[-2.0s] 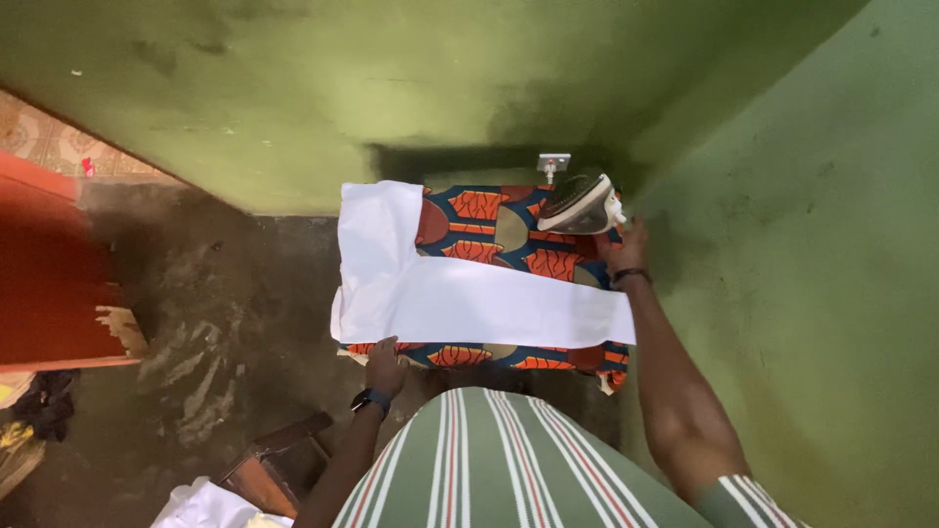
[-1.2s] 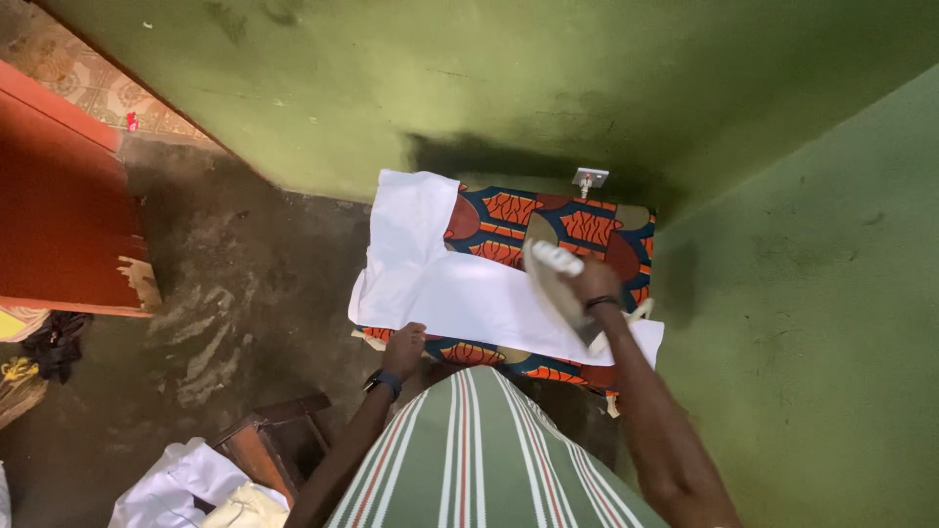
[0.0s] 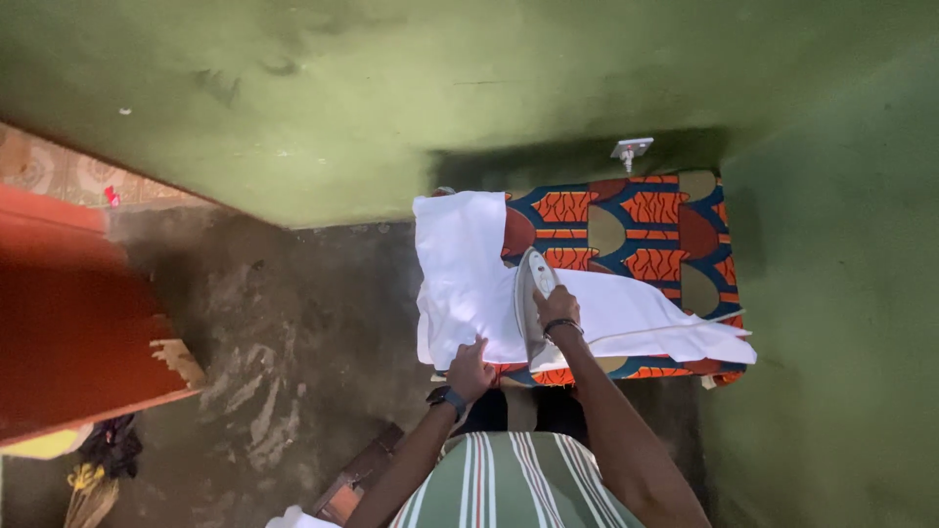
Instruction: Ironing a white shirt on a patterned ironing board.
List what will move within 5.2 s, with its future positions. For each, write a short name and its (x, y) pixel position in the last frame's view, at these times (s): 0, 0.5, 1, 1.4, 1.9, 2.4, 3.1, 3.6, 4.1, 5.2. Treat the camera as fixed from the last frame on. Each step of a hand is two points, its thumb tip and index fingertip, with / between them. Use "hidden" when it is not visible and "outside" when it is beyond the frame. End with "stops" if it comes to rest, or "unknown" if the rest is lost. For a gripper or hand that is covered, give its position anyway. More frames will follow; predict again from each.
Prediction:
white and grey clothes iron: (538, 302) (519, 333) (512, 321) (506, 330) (497, 343) (493, 335) (494, 336) (492, 349) (493, 346) (550, 327)
white shirt: (499, 304) (488, 310) (483, 312) (478, 305) (474, 302) (471, 297) (473, 297) (475, 299) (471, 299) (497, 306)
left hand: (491, 365)/(485, 336) (494, 270)/(504, 261) (479, 285)/(492, 265) (454, 363)/(455, 329) (449, 329)/(469, 307) (445, 333)/(468, 306) (447, 336)/(463, 308) (447, 333)/(464, 307) (447, 335)/(467, 307) (444, 344)/(463, 311)
right hand: (532, 290)/(548, 302) (512, 325)/(531, 338) (504, 311)/(520, 326) (496, 322)/(513, 334) (489, 333)/(507, 344) (485, 323)/(501, 337) (485, 320)/(507, 330) (479, 335)/(499, 347) (482, 336)/(503, 344) (545, 310)/(564, 324)

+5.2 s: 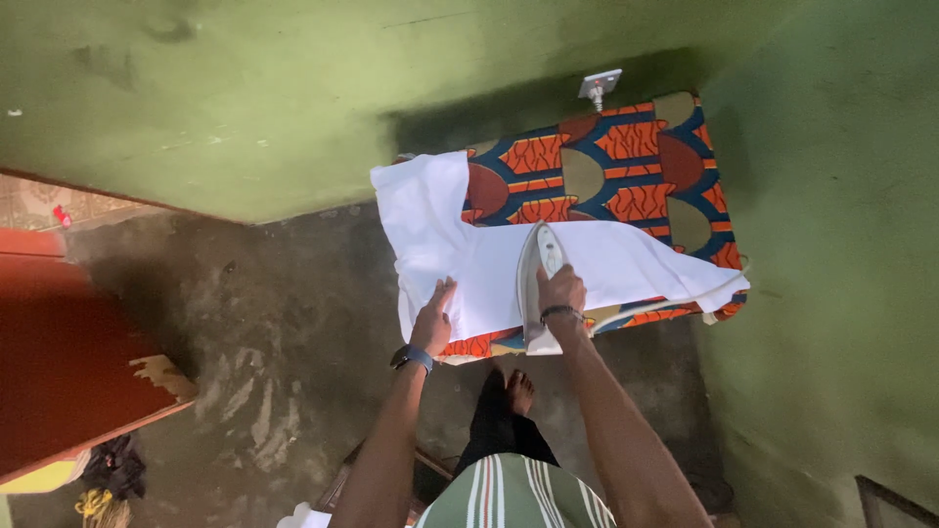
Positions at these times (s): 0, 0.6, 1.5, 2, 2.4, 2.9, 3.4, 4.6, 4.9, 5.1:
white and grey clothes iron: (544, 283) (572, 276) (605, 256) (624, 271) (614, 273) (643, 277) (655, 285) (636, 249) (657, 247) (645, 251)
white shirt: (487, 271) (501, 266) (515, 263) (535, 264) (540, 269) (534, 265) (560, 263) (536, 272) (540, 272) (529, 274)
left hand: (438, 318)/(452, 282) (443, 316)/(455, 280) (617, 267)/(588, 241) (629, 282)/(599, 251) (613, 293)/(599, 256) (634, 288)/(647, 263) (649, 296)/(661, 273) (639, 251)/(639, 228) (655, 249)/(662, 224) (646, 251)/(654, 231)
right hand: (536, 266)/(558, 278) (568, 262)/(588, 274) (701, 307)/(710, 318) (710, 292)/(727, 260) (756, 228)/(755, 225) (731, 258)/(741, 268) (760, 251)/(777, 245) (662, 292)/(653, 291) (668, 298)/(661, 294) (659, 300)/(649, 292)

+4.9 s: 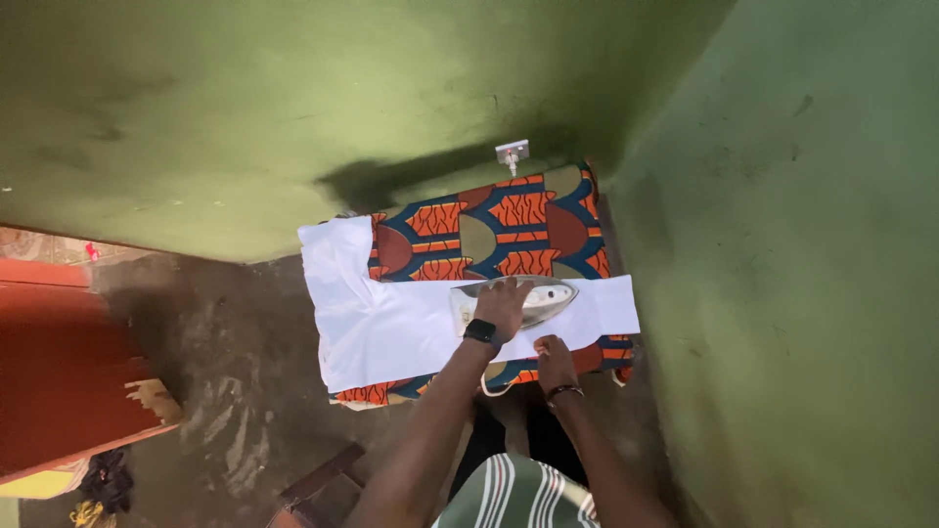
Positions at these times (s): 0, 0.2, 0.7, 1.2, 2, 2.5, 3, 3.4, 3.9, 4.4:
white and grey clothes iron: (519, 304) (503, 308) (544, 304) (542, 303) (480, 331) (384, 338) (381, 346) (382, 344) (413, 343) (446, 343)
white shirt: (417, 323) (412, 324) (420, 323) (418, 319) (401, 314) (430, 325) (421, 323) (424, 327) (377, 320) (404, 319)
left hand: (516, 305)/(526, 282) (502, 308)/(514, 289) (544, 307)/(557, 283) (542, 306)/(553, 282) (477, 344)/(484, 314) (369, 344)/(359, 326) (374, 355)/(354, 342) (380, 352)/(357, 334) (403, 352)/(395, 338) (390, 315)/(383, 275)
right hand: (545, 350)/(540, 345) (542, 351)/(534, 342) (548, 355)/(542, 341) (584, 329)/(573, 323) (617, 315)/(635, 314) (509, 345)/(512, 320) (497, 347)/(510, 319) (497, 348)/(515, 322) (407, 333)/(426, 343) (445, 335)/(469, 342)

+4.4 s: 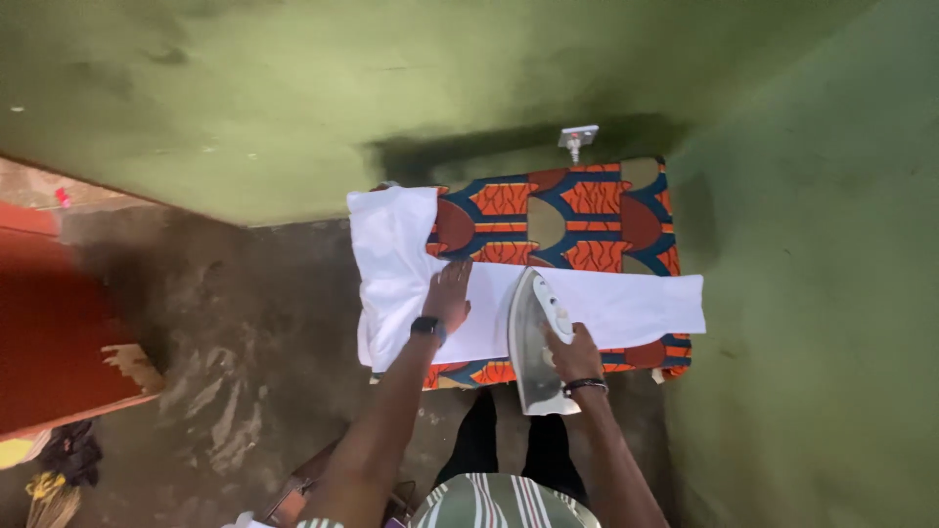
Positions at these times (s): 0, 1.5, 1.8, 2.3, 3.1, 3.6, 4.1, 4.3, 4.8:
white and grey clothes iron: (541, 336) (661, 214) (653, 209) (656, 223) (647, 234) stops
white shirt: (483, 308) (480, 299) (482, 290) (481, 292) (477, 294) (458, 302) stops
left hand: (469, 303)/(468, 260) (580, 289)/(584, 260) (599, 267)/(600, 239) (601, 273)/(600, 242) (587, 282)/(586, 268) (591, 275)/(593, 266) (589, 276)/(592, 274) (592, 270)/(595, 265) (594, 291)/(589, 285)
right hand: (544, 328)/(560, 337) (668, 247)/(683, 227) (663, 246)/(675, 233) (656, 251)/(666, 242) (634, 280)/(652, 270) (614, 301)/(619, 302) (622, 307)/(613, 295) (614, 312)/(610, 308) (608, 323)/(609, 315)

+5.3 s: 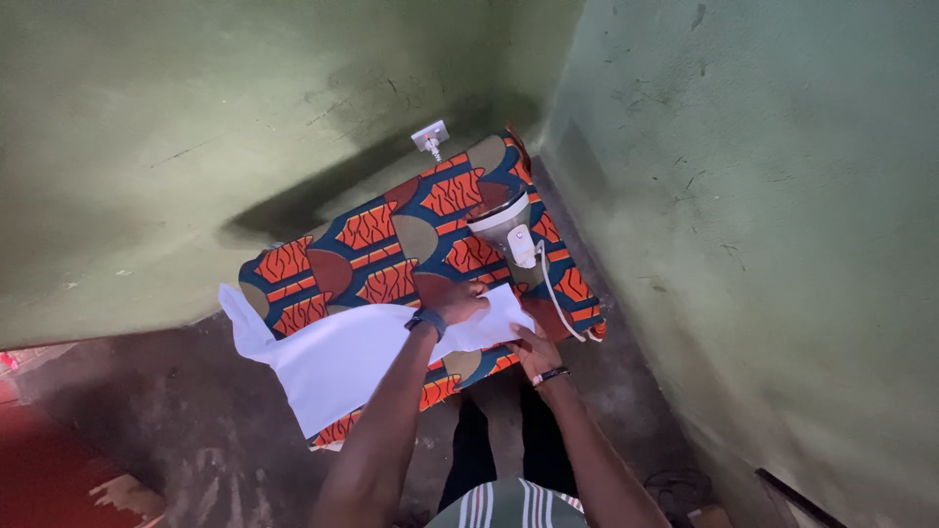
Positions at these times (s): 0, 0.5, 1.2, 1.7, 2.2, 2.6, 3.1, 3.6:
white and grey clothes iron: (505, 229) (505, 229) (505, 229) (508, 294) (509, 304) (520, 330) (520, 337) (521, 312)
left hand: (491, 303)/(483, 305) (479, 351)/(474, 319) (446, 375)/(450, 355) (449, 374)/(449, 356) (451, 368)/(448, 353) (454, 361)/(450, 348) stops
right hand: (514, 326)/(512, 310) (520, 308)/(530, 308) (497, 291)/(543, 261) (505, 294)/(525, 281) (499, 295)/(521, 296) (510, 324)/(531, 323) (513, 332)/(537, 327) (511, 303)/(533, 302)

